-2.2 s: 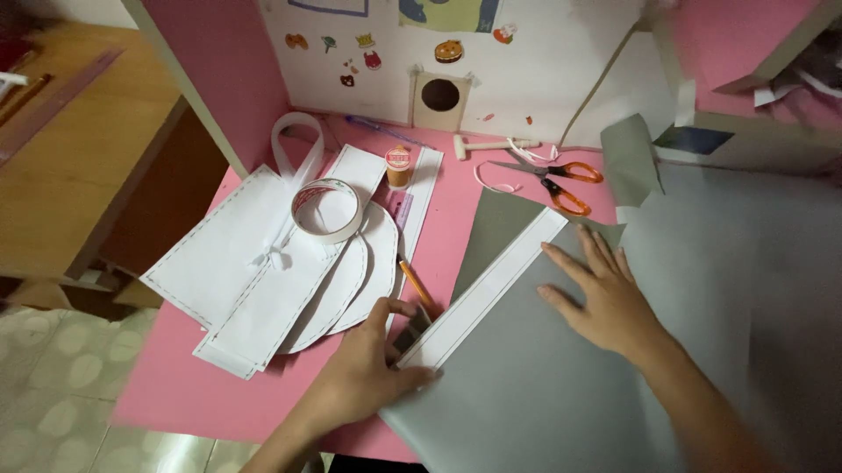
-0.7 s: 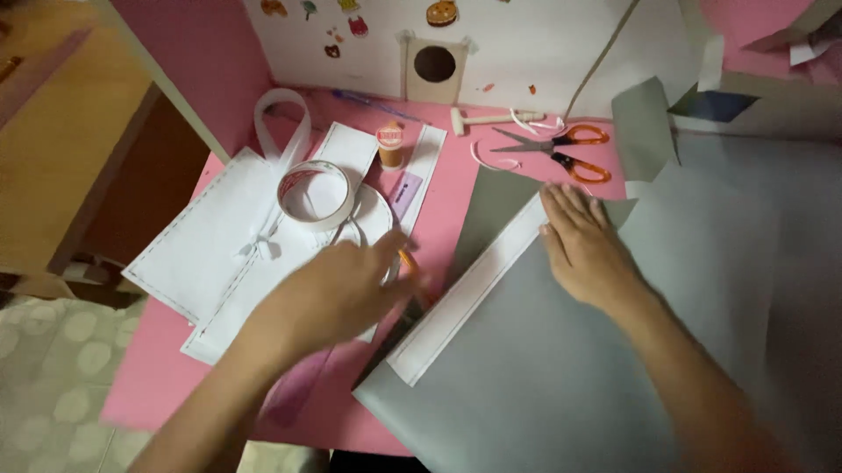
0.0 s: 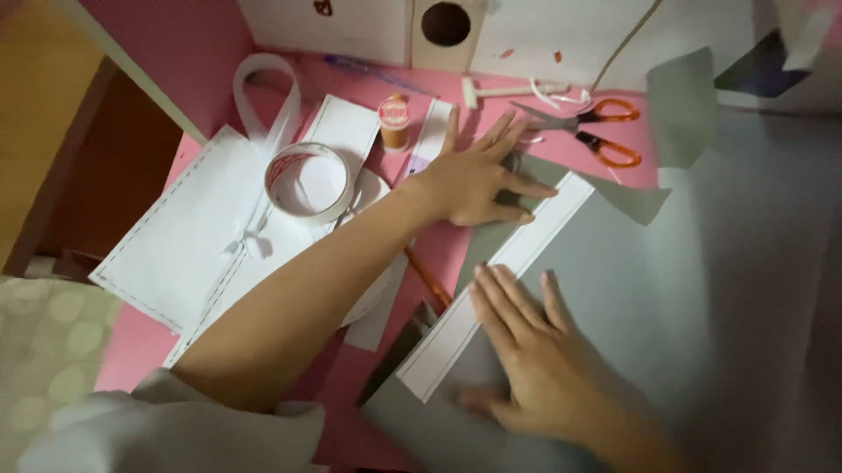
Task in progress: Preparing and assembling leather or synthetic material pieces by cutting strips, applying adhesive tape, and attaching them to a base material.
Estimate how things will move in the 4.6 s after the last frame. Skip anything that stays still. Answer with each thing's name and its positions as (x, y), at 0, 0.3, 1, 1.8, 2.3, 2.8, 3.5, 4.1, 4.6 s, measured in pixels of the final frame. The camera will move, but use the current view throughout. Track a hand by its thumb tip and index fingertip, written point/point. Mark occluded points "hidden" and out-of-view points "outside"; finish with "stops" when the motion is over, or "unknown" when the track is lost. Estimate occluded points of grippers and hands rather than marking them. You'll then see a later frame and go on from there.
orange-handled scissors: (585, 129) (585, 129) (585, 129) (585, 129) (585, 129) (585, 129) (761, 238) (781, 300) (781, 322)
orange pencil: (428, 277) (428, 277) (428, 277) (428, 277) (428, 277) hidden hidden hidden (453, 288)
left hand: (535, 222)/(557, 195) (530, 221)/(553, 194) (535, 215)/(578, 169) (395, 220)/(462, 169) (365, 234)/(390, 228) (404, 268)/(423, 257) (425, 307)/(414, 278) (412, 300)/(434, 264) (424, 249)/(434, 249)
right hand: (455, 405)/(470, 288) outside/(408, 356) (459, 445)/(448, 349) (513, 290)/(514, 283) (555, 101)/(549, 100) (612, 145)/(589, 101) (704, 234)/(739, 207) (713, 306)/(766, 254) (718, 312)/(769, 274)

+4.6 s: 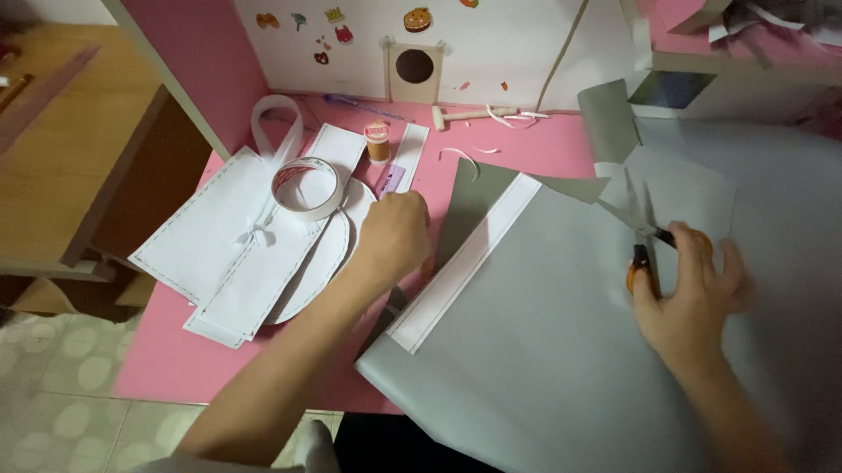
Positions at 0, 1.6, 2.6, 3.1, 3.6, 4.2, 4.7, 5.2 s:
large gray synthetic leather sheet: (599, 302) (640, 350) (661, 284) (684, 348) (636, 394) (606, 406) (594, 416) (591, 414)
long white paper pattern strip: (466, 261) (463, 275) (475, 320) (516, 374) (511, 397) (494, 408) (487, 416) (482, 416)
orange-handled scissors: (651, 239) outside (741, 284) outside outside outside outside outside
orange pencil: (428, 267) (381, 246) stops
left hand: (402, 233)/(410, 234) (440, 340)/(441, 340) (514, 413)/(511, 390) outside/(569, 461) outside outside outside outside
right hand: (643, 268)/(670, 228) outside (741, 298)/(741, 246) outside outside outside outside outside

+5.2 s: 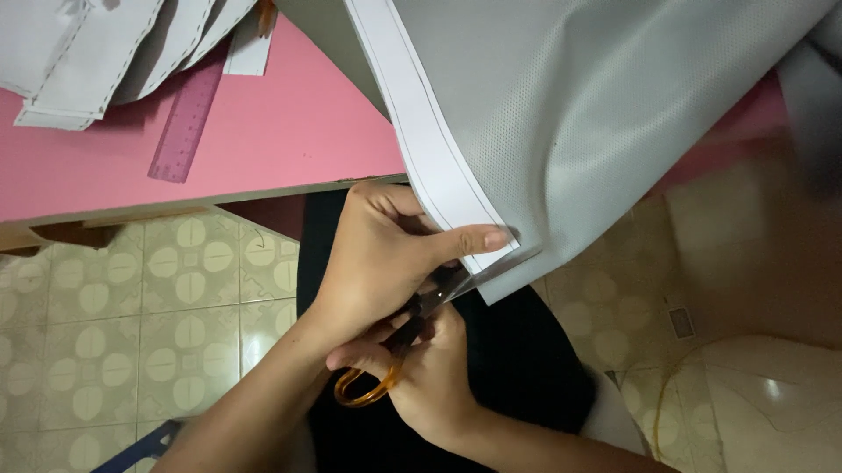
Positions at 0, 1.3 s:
left hand: (506, 234)/(476, 252) (508, 239)/(462, 263)

